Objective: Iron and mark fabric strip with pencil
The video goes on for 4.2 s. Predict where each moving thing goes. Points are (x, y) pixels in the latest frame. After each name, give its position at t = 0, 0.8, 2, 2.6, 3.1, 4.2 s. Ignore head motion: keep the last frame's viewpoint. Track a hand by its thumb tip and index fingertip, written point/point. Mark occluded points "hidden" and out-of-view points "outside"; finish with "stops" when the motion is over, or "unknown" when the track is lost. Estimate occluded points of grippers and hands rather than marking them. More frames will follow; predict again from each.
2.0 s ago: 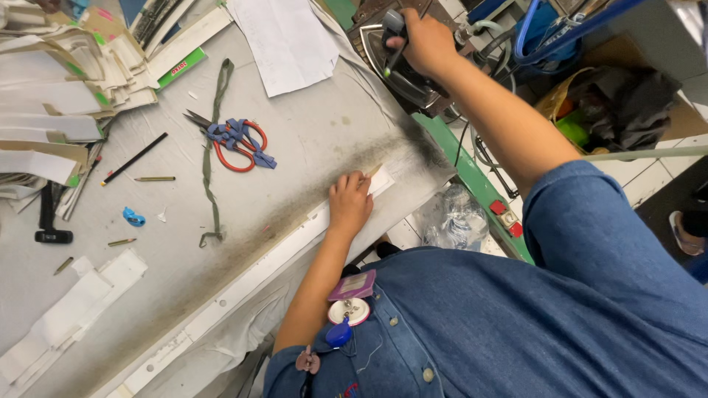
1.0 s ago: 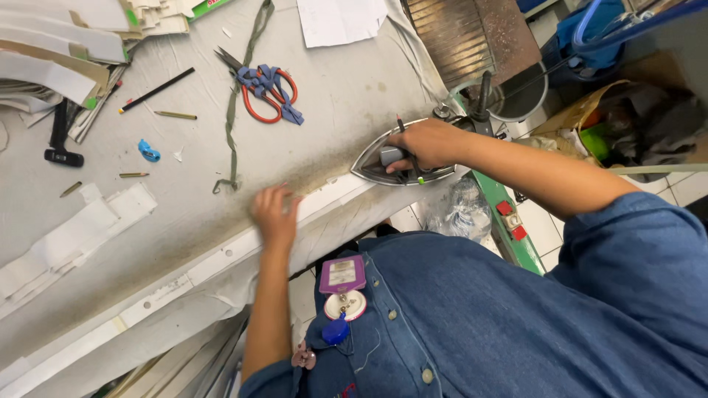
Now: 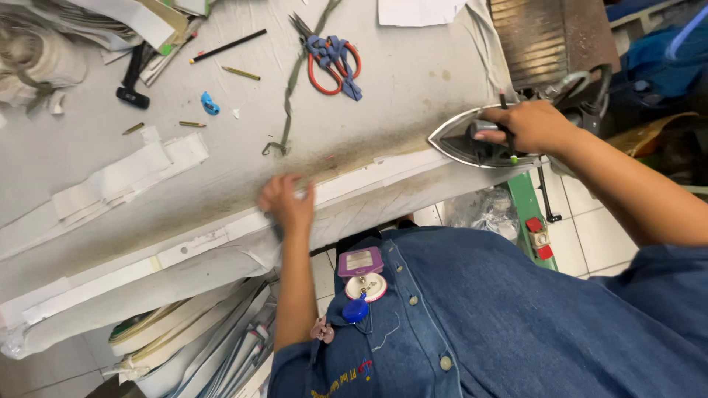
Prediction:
steam iron: (487, 139) (497, 147) (442, 143) (450, 139) (413, 156) (304, 197)
black pencil with green end: (509, 130) (507, 120) (440, 124) (380, 165) (416, 143) (292, 196)
left hand: (313, 193)/(300, 185) (337, 178)/(321, 168) (307, 205)/(294, 195) (336, 199)/(335, 185) (351, 186)/(350, 187) (241, 239)/(229, 227)
right hand: (482, 143)/(487, 129) (478, 134)/(485, 126) (422, 153)/(423, 121) (370, 172)/(367, 159) (397, 170)/(401, 147) (289, 219)/(290, 196)

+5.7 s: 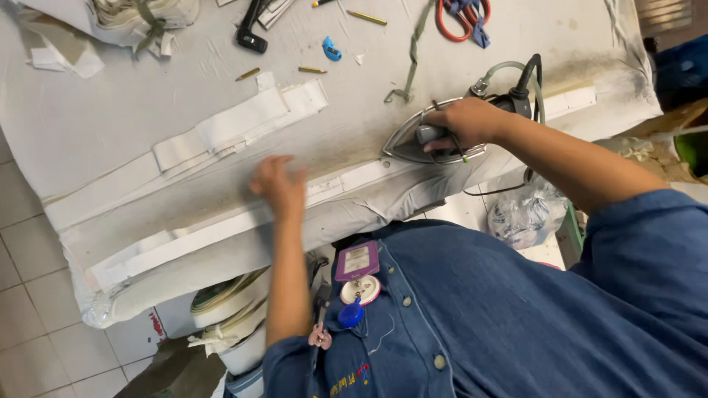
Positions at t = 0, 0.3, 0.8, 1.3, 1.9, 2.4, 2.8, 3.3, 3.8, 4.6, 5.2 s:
steam iron: (442, 135) (419, 151) (348, 178) (350, 182) (352, 180) (324, 190) (247, 220) (198, 234) (140, 255) (83, 280) (319, 220)
black pencil with green end: (450, 133) (425, 145) (345, 176) (360, 172) (362, 170) (328, 181) (242, 217) (196, 230) (133, 249) (55, 278) (319, 198)
long white strip with holes: (345, 181) (351, 183) (353, 182) (367, 178) (356, 184) (344, 187) (334, 193) (316, 201) (281, 213) (283, 206) (314, 205)
left hand: (304, 177)/(292, 166) (352, 196)/(352, 185) (298, 216)/(296, 202) (103, 281)/(98, 301) (97, 272)/(75, 273) (267, 229)/(268, 217) (195, 257)/(189, 245) (174, 265)/(170, 253) (119, 268)/(119, 269) (81, 337)/(24, 352) (145, 277)/(135, 268)
right hand: (429, 157)/(431, 133) (405, 169)/(408, 146) (333, 198)/(339, 177) (342, 190)/(355, 175) (344, 188)/(355, 171) (316, 206)/(319, 182) (233, 238)/(241, 217) (189, 251)/(193, 228) (127, 269)/(137, 247) (57, 290)/(64, 274) (295, 216)/(315, 208)

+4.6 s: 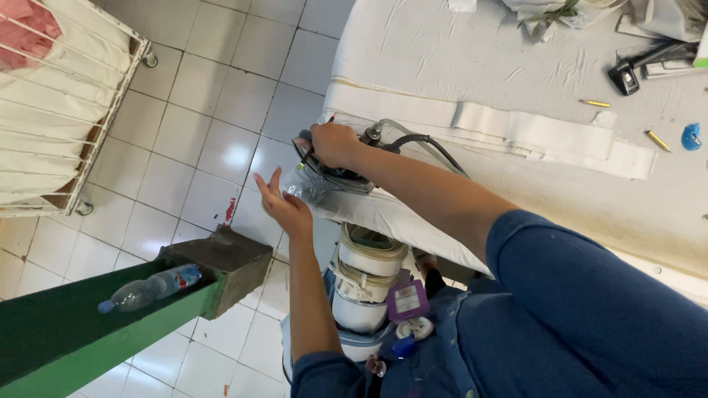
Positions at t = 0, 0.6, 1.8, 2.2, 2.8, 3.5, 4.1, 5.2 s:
steam iron: (335, 163) (608, 277) (602, 254) outside outside hidden hidden hidden
black pencil with green end: (315, 144) (630, 261) (592, 245) outside outside (670, 287) (624, 263) (359, 188)
long white strip with holes: (586, 241) (623, 264) (622, 263) (622, 263) (640, 260) (626, 260) (567, 245) (568, 234)
left hand: (285, 202)/(256, 183) (364, 194)/(366, 181) (476, 232)/(481, 209) (522, 254)/(532, 244) (536, 252)/(549, 244) (501, 237)/(507, 229) (387, 189)/(395, 184) (328, 172)/(319, 145)
right hand: (312, 154)/(321, 145) (588, 257)/(601, 262) (577, 245)/(580, 240) outside outside (648, 293)/(654, 283) (605, 270)/(600, 257) (340, 185)/(341, 180)

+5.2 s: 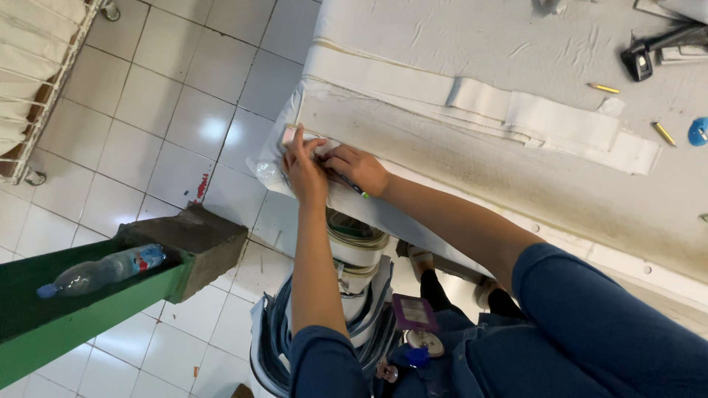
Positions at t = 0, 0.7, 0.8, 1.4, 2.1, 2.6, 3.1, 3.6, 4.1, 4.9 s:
black pencil with green end: (345, 180) (604, 279) (619, 286) (665, 310) outside outside outside outside outside outside
long white strip with holes: (575, 245) (622, 265) (604, 262) (680, 296) outside (704, 304) outside outside outside outside
left hand: (311, 161)/(301, 130) (486, 251)/(502, 230) (516, 262)/(533, 244) (596, 296)/(615, 283) outside (695, 322)/outside outside outside outside outside
right hand: (325, 176)/(325, 171) (569, 276)/(563, 270) (586, 283)/(580, 277) (661, 318)/(645, 307) outside outside outside outside outside outside

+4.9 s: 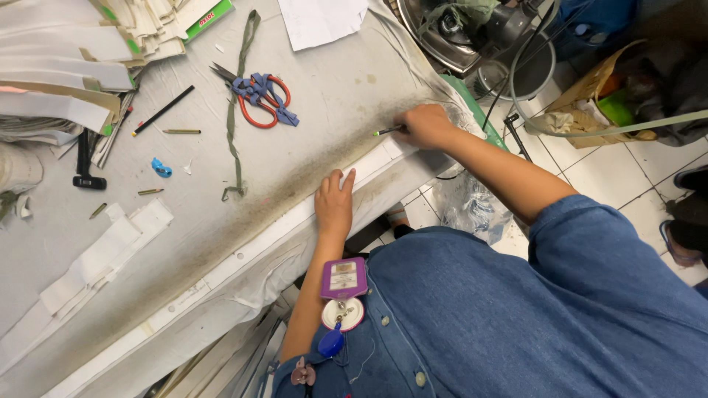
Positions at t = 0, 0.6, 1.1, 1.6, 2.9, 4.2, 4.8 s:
black pencil with green end: (393, 129) (402, 157) (408, 154) (415, 141) (437, 143) (444, 154) (429, 162)
long white strip with holes: (232, 265) (233, 263) (232, 269) (237, 266) (243, 261) (259, 241) (249, 254)
left hand: (346, 197)/(353, 180) (344, 201)/(349, 182) (320, 220)/(322, 203) (362, 192)/(368, 174) (387, 167)/(396, 156) (383, 169)/(396, 154) (379, 175)/(386, 164)
right hand: (400, 144)/(400, 135) (408, 162)/(403, 153) (414, 164)/(407, 151) (412, 157)/(411, 145) (421, 152)/(427, 151) (419, 154)/(426, 153) (400, 165)/(406, 160)

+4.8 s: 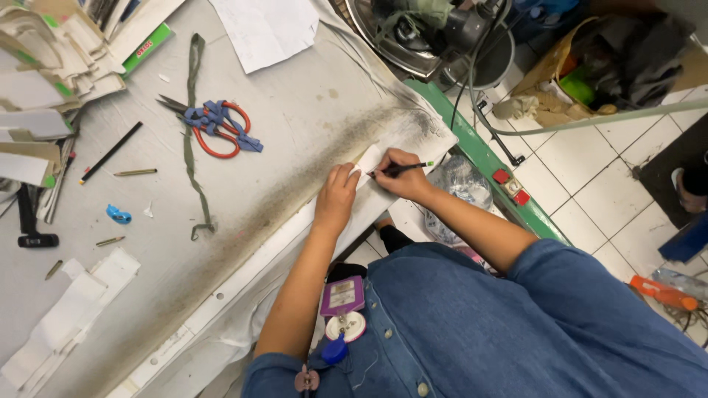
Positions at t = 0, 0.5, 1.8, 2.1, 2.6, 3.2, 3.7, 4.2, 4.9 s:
black pencil with green end: (400, 168) (290, 243) (106, 392) (105, 376) outside outside outside outside (210, 334)
long white strip with holes: (227, 293) (202, 314) (176, 342) (169, 350) (113, 397) outside outside outside (152, 372)
left hand: (352, 187)/(358, 175) (263, 268)/(262, 259) outside outside outside outside outside outside outside
right hand: (372, 175)/(377, 170) (278, 264)/(278, 258) outside outside/(112, 397) outside outside outside outside (223, 336)/(204, 319)

